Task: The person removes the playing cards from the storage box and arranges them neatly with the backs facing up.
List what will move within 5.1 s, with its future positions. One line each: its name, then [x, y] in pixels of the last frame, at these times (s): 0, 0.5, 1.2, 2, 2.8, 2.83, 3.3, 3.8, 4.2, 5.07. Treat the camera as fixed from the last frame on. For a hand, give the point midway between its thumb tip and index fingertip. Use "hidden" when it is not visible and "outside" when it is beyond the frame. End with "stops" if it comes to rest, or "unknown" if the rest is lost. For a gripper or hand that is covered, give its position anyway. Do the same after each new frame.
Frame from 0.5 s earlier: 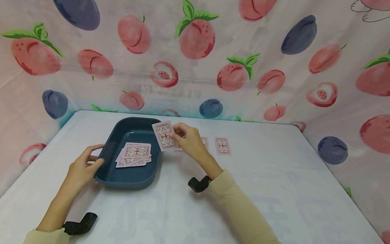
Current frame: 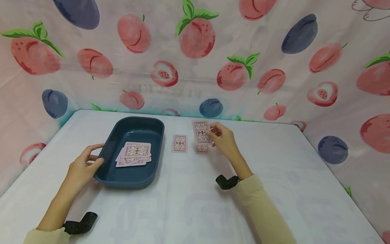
pink patterned playing card: [202, 132] [225, 134] [241, 139] [244, 146] stops
right hand: [206, 130] [232, 133] [247, 137] [250, 144] [250, 146] [250, 146] [250, 147] [250, 144] [237, 138] [168, 142]

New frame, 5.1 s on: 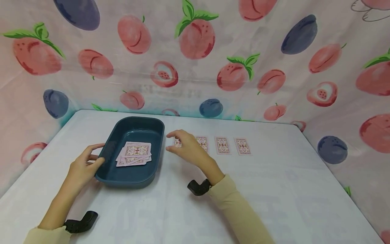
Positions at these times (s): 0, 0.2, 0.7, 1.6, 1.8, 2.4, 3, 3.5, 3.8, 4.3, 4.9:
pink patterned playing card: [138, 150] [138, 150] [138, 150] [136, 151] [135, 149] [135, 153] [132, 156] [131, 155] [132, 155] [137, 155] [147, 142]
right hand: [168, 142] [153, 147] [140, 150] [137, 152] [139, 154] [141, 155] [137, 150] [134, 150] [135, 151] [143, 151] [157, 141]

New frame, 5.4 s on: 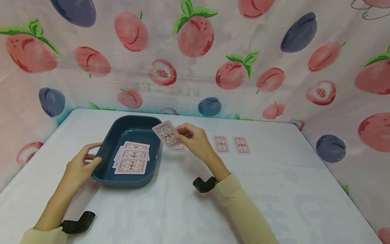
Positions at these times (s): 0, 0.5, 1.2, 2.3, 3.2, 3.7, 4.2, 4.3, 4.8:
pink patterned playing card: [168, 134] [195, 132] [225, 132] [253, 141] [261, 145] stops
right hand: [176, 134] [203, 132] [231, 133] [260, 141] [268, 145] [268, 148] stops

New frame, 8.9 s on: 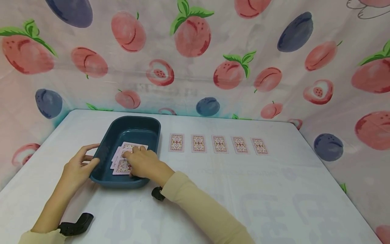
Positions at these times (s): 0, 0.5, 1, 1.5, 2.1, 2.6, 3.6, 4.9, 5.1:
pink patterned playing card: [129, 166] [129, 166] [128, 165] [128, 164] [120, 159] [128, 143] [199, 136] [271, 140] [275, 140]
right hand: [128, 167] [127, 167] [127, 167] [126, 166] [120, 158] [128, 141] [197, 135] [270, 139] [275, 140]

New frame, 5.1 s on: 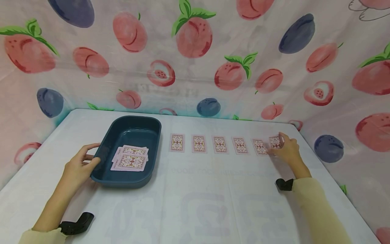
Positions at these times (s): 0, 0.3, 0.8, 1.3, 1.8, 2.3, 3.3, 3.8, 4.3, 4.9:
pink patterned playing card: [277, 142] [280, 144] [279, 146] [280, 148] stops

